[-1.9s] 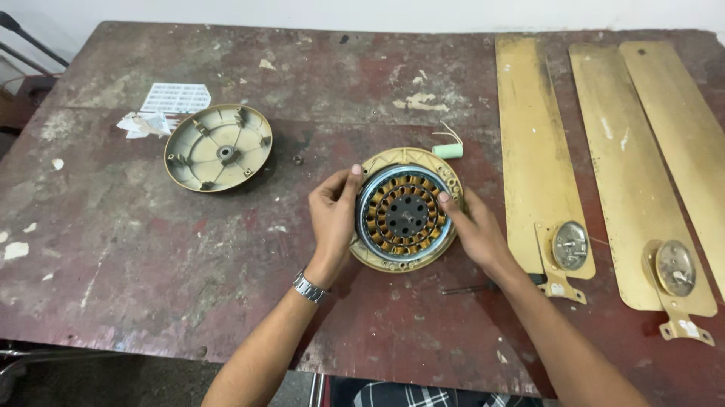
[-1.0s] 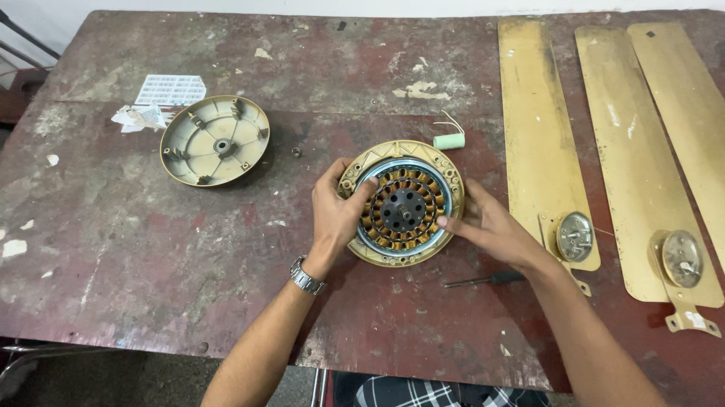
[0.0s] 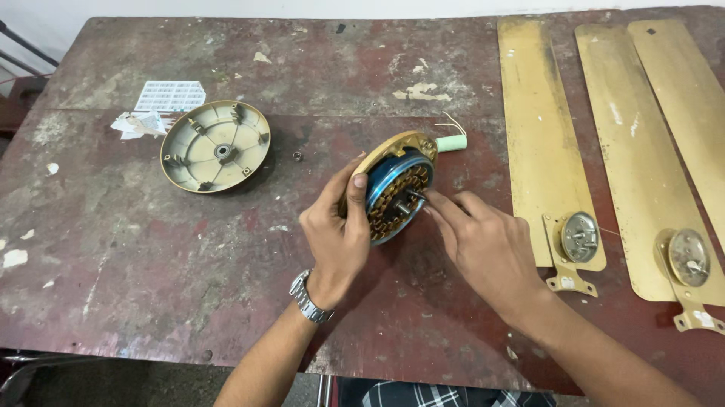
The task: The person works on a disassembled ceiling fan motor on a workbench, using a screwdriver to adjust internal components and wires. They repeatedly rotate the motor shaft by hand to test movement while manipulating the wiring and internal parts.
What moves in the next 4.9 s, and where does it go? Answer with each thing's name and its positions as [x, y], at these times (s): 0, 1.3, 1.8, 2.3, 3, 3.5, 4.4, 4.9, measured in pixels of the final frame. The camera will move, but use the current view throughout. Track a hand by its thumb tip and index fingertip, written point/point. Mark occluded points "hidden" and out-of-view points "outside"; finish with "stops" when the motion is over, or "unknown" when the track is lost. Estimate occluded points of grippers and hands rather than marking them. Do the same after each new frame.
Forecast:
gold ceiling fan motor with blue ring and copper coils: [392, 190] [402, 197] [409, 203] [402, 205] [411, 206] stops
screwdriver with dark green handle: [426, 199] [452, 212] [453, 200] [448, 204] [457, 204] [458, 203] [467, 202] [455, 208]
left hand: [359, 173]/[358, 157] [405, 216]/[392, 163] [380, 204]/[380, 182] [382, 208]/[377, 202] [386, 209]/[385, 198] [385, 210]/[383, 196] [378, 210]/[379, 173] [385, 212]/[382, 182]
right hand: [430, 214]/[429, 193] [405, 259]/[448, 148] [413, 258]/[425, 140] [413, 265]/[421, 148] [422, 266]/[426, 145] [422, 267]/[430, 148] [429, 259]/[444, 146] [421, 264]/[437, 147]

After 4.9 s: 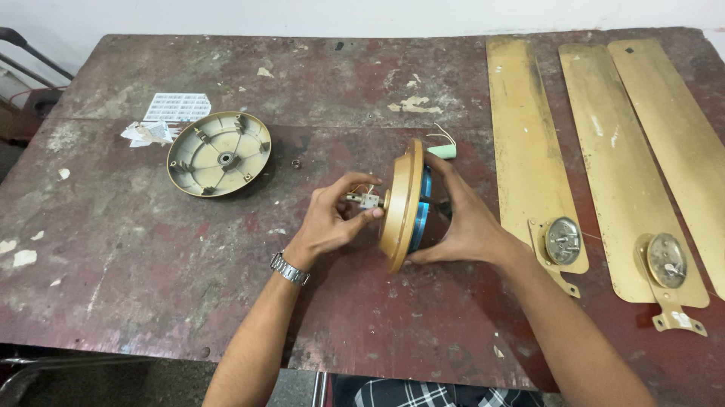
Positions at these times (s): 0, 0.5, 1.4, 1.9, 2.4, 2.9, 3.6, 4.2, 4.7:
gold ceiling fan motor with blue ring and copper coils: [406, 206] [396, 203] [392, 209] [380, 214] [375, 216] [383, 220] [375, 220] [372, 221] [375, 212]
screwdriver with dark green handle: [443, 208] [435, 205] [429, 207] [415, 210] [415, 213] [418, 216] [412, 214] [409, 218] [430, 199]
left hand: [378, 213]/[375, 184] [370, 206]/[360, 166] [364, 216]/[341, 205] [355, 220]/[338, 232] [355, 225]/[337, 218] [354, 220]/[323, 239] [345, 224]/[340, 233] [334, 209]/[314, 242] [375, 263]/[345, 218]
right hand: [411, 262]/[426, 152] [405, 259]/[417, 153] [405, 259]/[407, 151] [396, 265]/[385, 162] [395, 273]/[384, 165] [398, 272]/[387, 164] [399, 274]/[385, 165] [391, 278]/[378, 168] [397, 208]/[408, 136]

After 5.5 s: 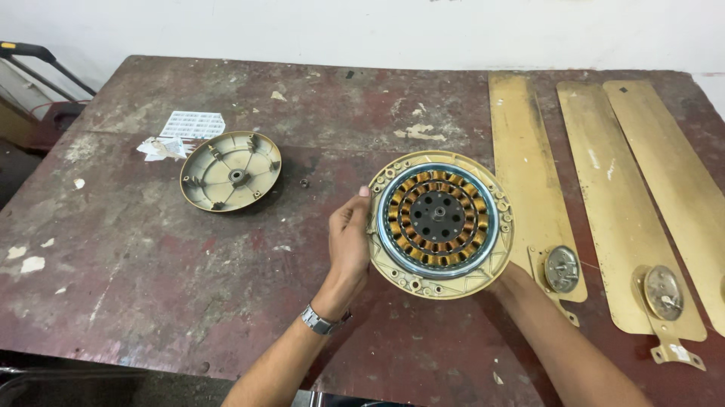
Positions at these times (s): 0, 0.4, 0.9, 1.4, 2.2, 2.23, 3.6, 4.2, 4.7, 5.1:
gold ceiling fan motor with blue ring and copper coils: [439, 224] [423, 220] [418, 224] [419, 228] [424, 235] [423, 233] [414, 236] [410, 230] [406, 227] [411, 233]
screwdriver with dark green handle: hidden hidden hidden hidden hidden hidden hidden hidden [502, 215] [483, 234]
left hand: [362, 192]/[385, 207] [348, 187]/[370, 200] [341, 190]/[364, 202] [341, 190]/[364, 202] [349, 193]/[373, 206] [347, 191]/[371, 204] [349, 193]/[372, 201] [339, 192]/[363, 199] [338, 186]/[358, 199] [353, 191]/[371, 207]
right hand: [458, 233]/[446, 233] [446, 247]/[439, 234] [438, 256]/[431, 247] [436, 261]/[420, 253] [431, 235]/[420, 225] [430, 237]/[419, 228] [443, 265]/[433, 255] [427, 264]/[432, 232] [480, 194]/[462, 206] [445, 239]/[446, 223]

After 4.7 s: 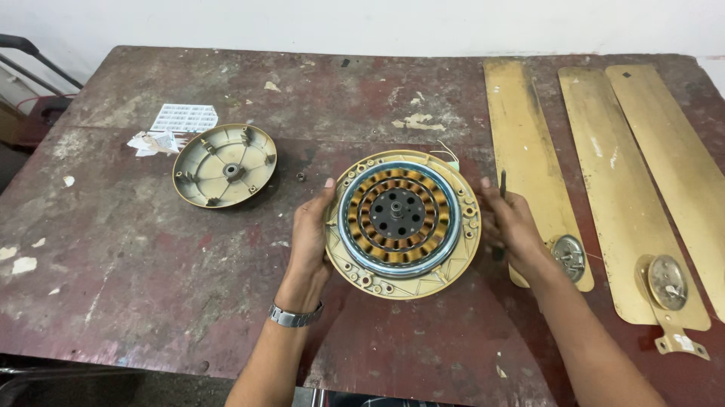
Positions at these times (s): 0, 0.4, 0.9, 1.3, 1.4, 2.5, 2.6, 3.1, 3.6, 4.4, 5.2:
gold ceiling fan motor with blue ring and copper coils: [402, 224] [407, 230] [403, 221] [412, 223] [410, 222] [404, 217] [404, 216] [407, 217] [411, 214] [381, 209] [375, 208]
screwdriver with dark green handle: [501, 210] [481, 231] [467, 223] [464, 219] [462, 217] [427, 244] [426, 243] [430, 237] [453, 230] [501, 216] [450, 202]
left hand: [331, 183]/[352, 196] [347, 188]/[366, 204] [348, 198]/[351, 194] [371, 217]/[371, 207] [372, 219]/[372, 207] [374, 212]/[370, 200] [374, 212]/[370, 200] [384, 216]/[378, 199] [393, 223]/[388, 202] [350, 197]/[345, 187] [336, 189]/[336, 182]
right hand: [478, 189]/[460, 201] [442, 237]/[443, 219] [432, 242]/[438, 198] [431, 239]/[444, 184] [431, 237]/[442, 185] [422, 244]/[428, 239] [423, 243]/[428, 235] [424, 228]/[421, 235] [428, 231]/[427, 239] [548, 193]/[517, 240] [474, 177]/[461, 208]

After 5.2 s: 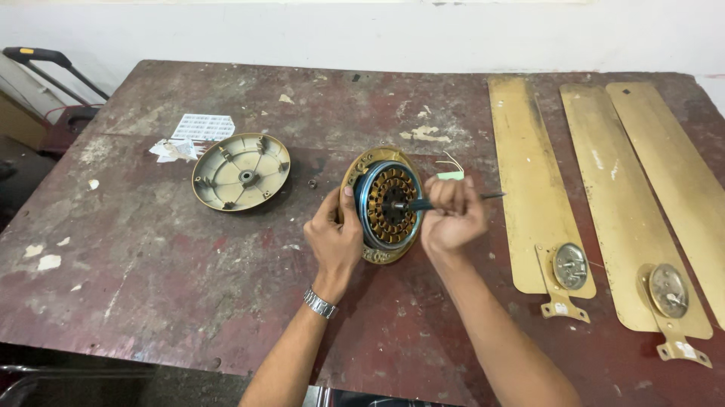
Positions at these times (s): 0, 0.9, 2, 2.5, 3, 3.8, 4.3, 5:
gold ceiling fan motor with blue ring and copper coils: [383, 206] [406, 201] [417, 212] [424, 211] [430, 209] stops
screwdriver with dark green handle: [453, 201] [455, 195] [457, 166] [463, 165] [453, 176] [450, 178] [451, 178] hidden
left hand: [347, 187]/[346, 182] [401, 213]/[388, 187] [374, 175]/[380, 201] [378, 195]/[388, 194] [389, 205]/[388, 202] [400, 207]/[392, 191] [400, 195]/[397, 196] [398, 195]/[394, 202]
right hand: [475, 177]/[463, 207] [419, 200]/[426, 143] [425, 191]/[417, 162] [427, 188]/[419, 159] [424, 212]/[420, 149] [420, 199]/[417, 143] [424, 198]/[421, 146] [426, 204]/[428, 148]

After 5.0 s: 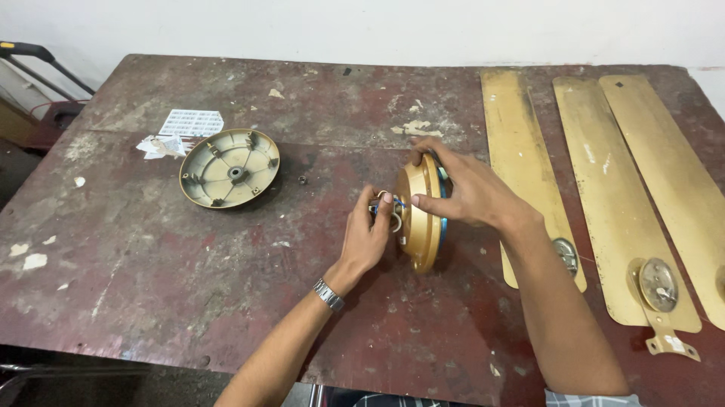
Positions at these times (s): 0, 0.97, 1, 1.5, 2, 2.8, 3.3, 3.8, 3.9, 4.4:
gold ceiling fan motor with blue ring and copper coils: [421, 213] [425, 208] [425, 210] [425, 213] [422, 212] [380, 249] [377, 249] [396, 237] [395, 234] [391, 249]
screwdriver with dark green handle: hidden hidden hidden hidden hidden hidden [454, 239] [480, 225] [476, 204] [464, 229]
left hand: [388, 198]/[385, 205] [399, 207]/[392, 192] [400, 205]/[392, 192] [399, 210]/[382, 191] [399, 213]/[387, 203] [365, 209]/[344, 235] [380, 292]/[346, 249] [380, 277]/[368, 236] [377, 271]/[365, 230] [366, 237]/[359, 229]
right hand: [415, 207]/[419, 150] [427, 191]/[423, 147] [427, 191]/[422, 147] [427, 197]/[417, 149] [433, 201]/[417, 150] [407, 203]/[418, 193] [420, 215]/[422, 228] [445, 198]/[446, 211] [441, 189]/[443, 180] [424, 240]/[431, 220]

